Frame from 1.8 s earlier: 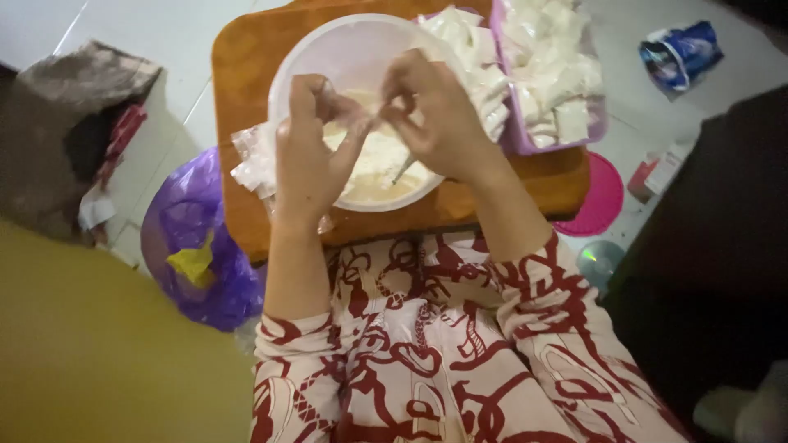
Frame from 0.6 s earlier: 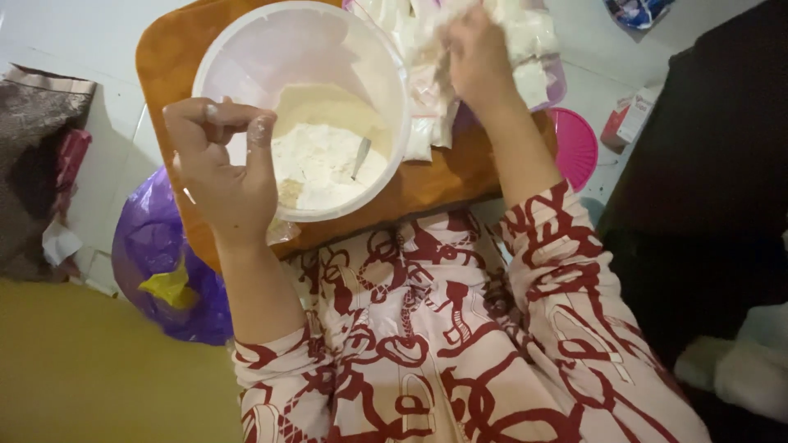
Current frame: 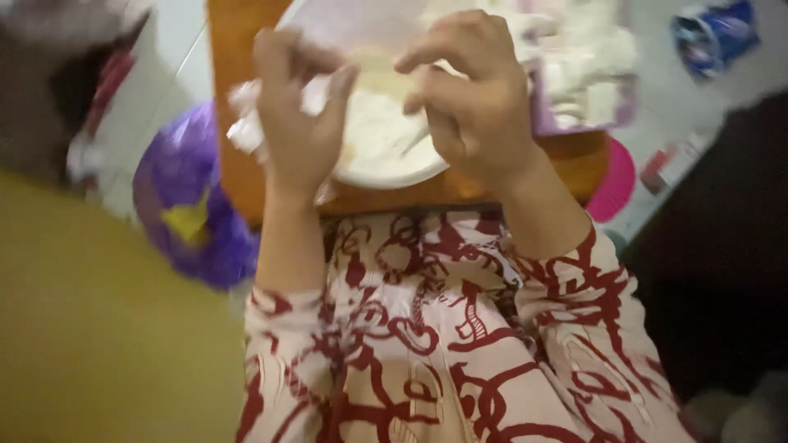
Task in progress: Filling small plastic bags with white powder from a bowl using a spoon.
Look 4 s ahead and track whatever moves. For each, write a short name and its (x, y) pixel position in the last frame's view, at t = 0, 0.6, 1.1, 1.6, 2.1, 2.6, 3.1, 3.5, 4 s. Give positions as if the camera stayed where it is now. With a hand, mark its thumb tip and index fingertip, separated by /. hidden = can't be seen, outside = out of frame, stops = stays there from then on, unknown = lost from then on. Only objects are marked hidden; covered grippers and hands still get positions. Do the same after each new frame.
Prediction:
small clear zip bag: hidden (228, 146) (167, 129) (449, 12) (434, 37) (436, 38) (433, 24) (423, 38) (422, 37)
left hand: (352, 69)/(309, 32) (204, 151)/(196, 145) (156, 126)/(128, 109) (384, 39)/(410, 22) (418, 34)/outside (415, 44)/(410, 33) (428, 63)/outside (418, 67)/(400, 18) (419, 75)/(395, 21)
right hand: (415, 80)/(418, 111) (392, 110)/(369, 96) (410, 104)/(383, 91) (477, 22)/outside (449, 49)/(476, 10) (451, 62)/(463, 4) (440, 65)/(460, 12) (433, 64)/(459, 23) (443, 61)/(462, 31)

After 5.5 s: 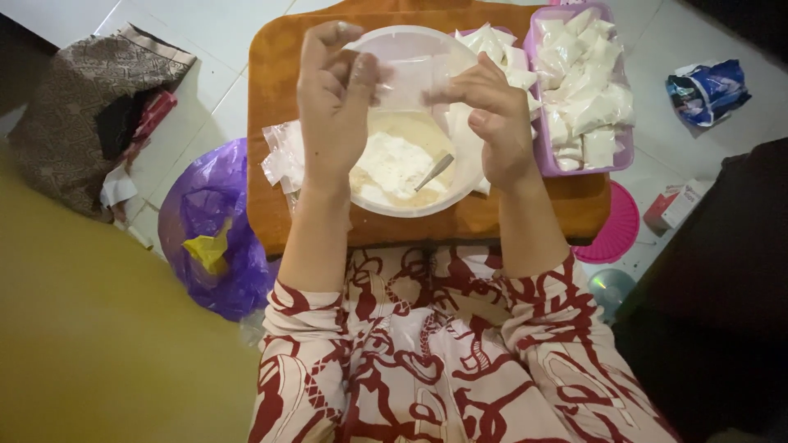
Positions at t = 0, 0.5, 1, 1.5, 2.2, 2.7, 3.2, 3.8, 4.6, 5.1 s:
small clear zip bag: (404, 84) (391, 75) (414, 90) (413, 92) (402, 84) (331, 64) (343, 76) (359, 72) (390, 95) (394, 105)
long metal spoon: (433, 172) (433, 172) (433, 172) (433, 172) (433, 172) (411, 175) (418, 127) (500, 76) (513, 73) (501, 67)
left hand: (373, 60)/(356, 31) (337, 55)/(314, 32) (424, 130)/(425, 58) (426, 121)/(414, 55) (421, 99)/(397, 64) (359, 59)/(325, 32) (373, 70)/(341, 57) (393, 81)/(356, 18) (406, 125)/(382, 92) (410, 133)/(392, 98)
right hand: (470, 127)/(425, 100) (473, 119)/(426, 91) (451, 127)/(415, 106) (448, 124)/(417, 108) (468, 106)/(435, 75) (423, 169)/(415, 169) (425, 83)/(419, 102) (566, 55)/(553, 55) (580, 49)/(576, 48) (581, 34)/(574, 34)

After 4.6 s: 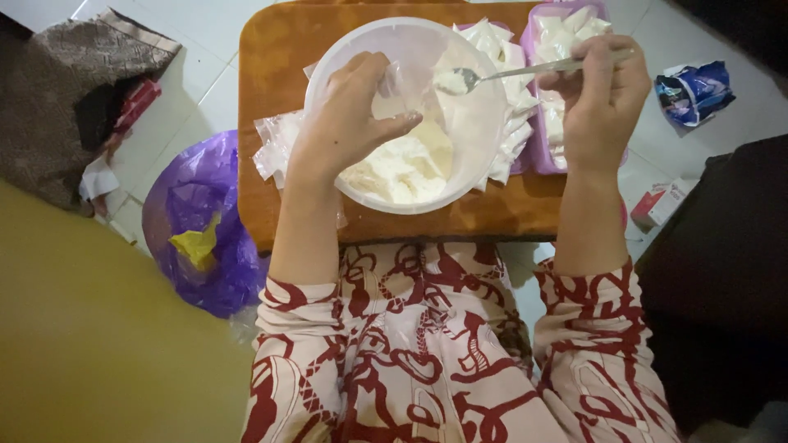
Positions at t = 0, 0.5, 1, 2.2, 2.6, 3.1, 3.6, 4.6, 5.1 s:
small clear zip bag: (395, 89) (400, 99) (395, 91) (351, 89) (384, 98) (391, 102) (394, 110) (386, 100) (373, 94)
long metal spoon: (523, 70) (513, 63) (437, 108) (473, 89) (511, 78) (517, 75) (525, 66) (451, 108) (421, 118)
left hand: (412, 120)/(388, 85) (416, 129)/(398, 92) (417, 116)/(396, 89) (387, 90)/(366, 77) (419, 115)/(385, 94) (421, 130)/(392, 99) (417, 135)/(393, 101) (420, 121)/(385, 109) (416, 115)/(378, 94)
right hand: (594, 47)/(590, 47) (599, 32)/(591, 32) (470, 121)/(464, 121) (525, 40)/(508, 44) (576, 45)/(564, 50) (584, 42)/(572, 45) (604, 31)/(586, 39) (519, 149)/(508, 157) (415, 85)/(418, 85)

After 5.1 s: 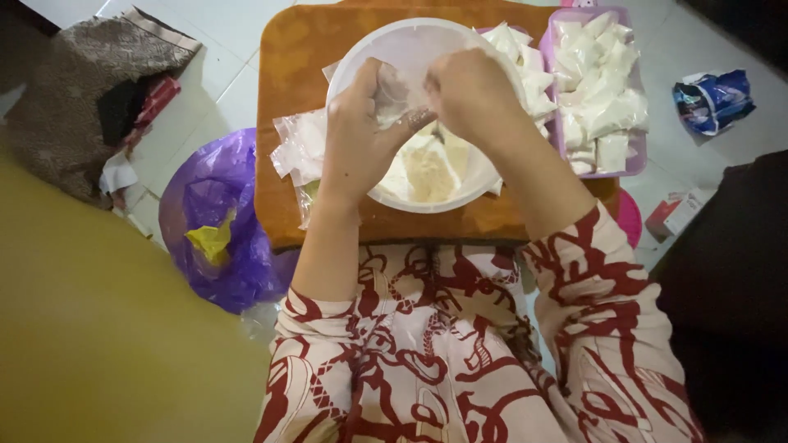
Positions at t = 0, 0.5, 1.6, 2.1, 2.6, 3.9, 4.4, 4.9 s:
small clear zip bag: (394, 96) (390, 94) (392, 96) (404, 104) (410, 110) (411, 102) (403, 97) (394, 90)
long metal spoon: (438, 121) (418, 138) (526, 77) (536, 72) (542, 71) (475, 103) (430, 112) (419, 143)
left hand: (435, 118)/(398, 96) (430, 111)/(398, 94) (427, 113)/(392, 98) (432, 127)/(403, 106) (433, 140)/(409, 101) (437, 122)/(416, 104) (442, 113)/(408, 94) (433, 109)/(400, 79)
right hand: (433, 88)/(437, 88) (424, 95)/(423, 111) (602, 28)/(580, 43) (621, 21)/(598, 31) (632, 20)/(609, 30) (529, 152)/(510, 147) (435, 110)/(427, 109) (417, 96)/(421, 120)

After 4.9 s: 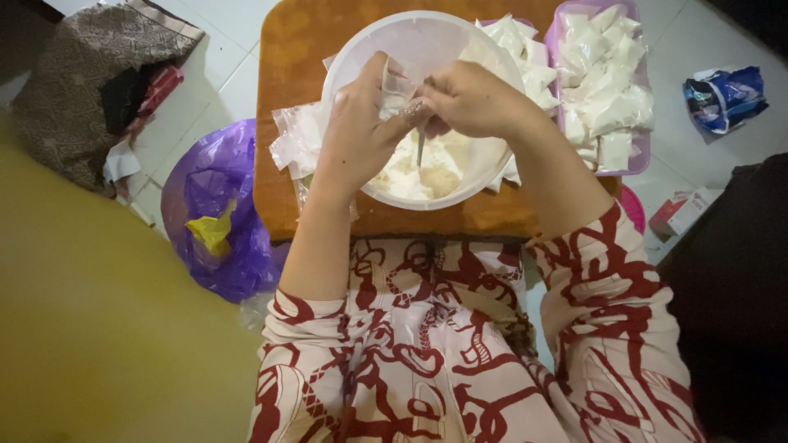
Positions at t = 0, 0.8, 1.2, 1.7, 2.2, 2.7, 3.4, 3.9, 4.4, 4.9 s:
small clear zip bag: (395, 89) (398, 87) (401, 88) (411, 102) (412, 102) (387, 81) (382, 83) (385, 83) stops
long metal spoon: (421, 141) (533, 77) (541, 73) (550, 62) (450, 107) (501, 42) (435, 148) (440, 101) (527, 73) (543, 70)
left hand: (435, 107)/(402, 78) (436, 103)/(398, 87) (435, 104)/(403, 82) (436, 134)/(412, 94) (440, 132)/(408, 103) (425, 98)/(398, 70) (424, 100)/(394, 79) (427, 102)/(395, 81) stops
right hand: (420, 94)/(424, 118) (612, 32)/(594, 39) (628, 29)/(609, 21) (662, 21)/(640, 12) (485, 101)/(480, 103) (558, 28)/(543, 28) (424, 120)/(428, 131) (461, 28)/(451, 37) (596, 27)/(583, 28) (622, 31)/(612, 22)

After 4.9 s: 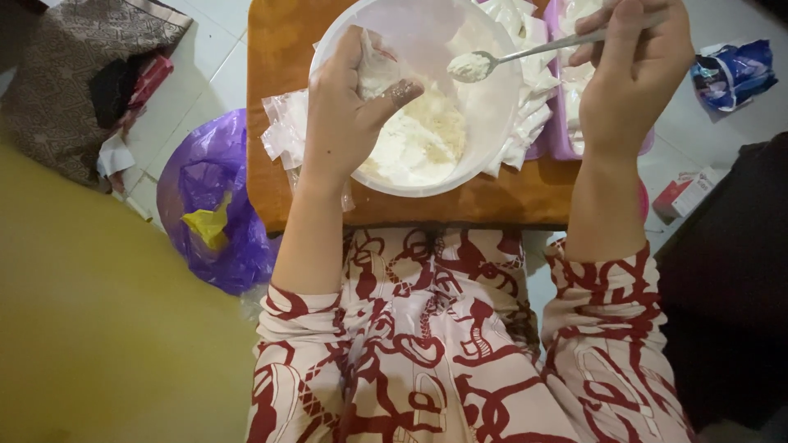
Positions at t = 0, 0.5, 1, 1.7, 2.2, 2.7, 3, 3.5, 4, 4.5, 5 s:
small clear zip bag: (379, 68) (382, 71) (387, 72) (401, 85) (400, 77) (357, 53) (354, 57) (355, 57) (400, 78) (416, 97) (416, 96)
long metal spoon: (542, 48) (544, 47) (550, 43) (542, 34) (453, 110) (438, 54) (434, 109) (419, 49) (530, 58) (547, 50) (548, 47)
left hand: (421, 90)/(388, 67) (424, 95)/(389, 70) (430, 96)/(392, 71) (430, 111)/(398, 78) (432, 100)/(393, 75) (396, 57)/(376, 42) (398, 66)/(367, 50) (405, 69)/(369, 48) (434, 92)/(402, 63) (437, 132)/(415, 85) (437, 127)/(409, 91)
right hand: (627, 2)/outside outside outside outside (490, 119)/(483, 126) (445, 39)/(435, 29) (409, 63)/(420, 65) (427, 10)/(414, 22) (601, 11)/(585, 10) (628, 5)/(612, 7) (633, 3)/(622, 5)

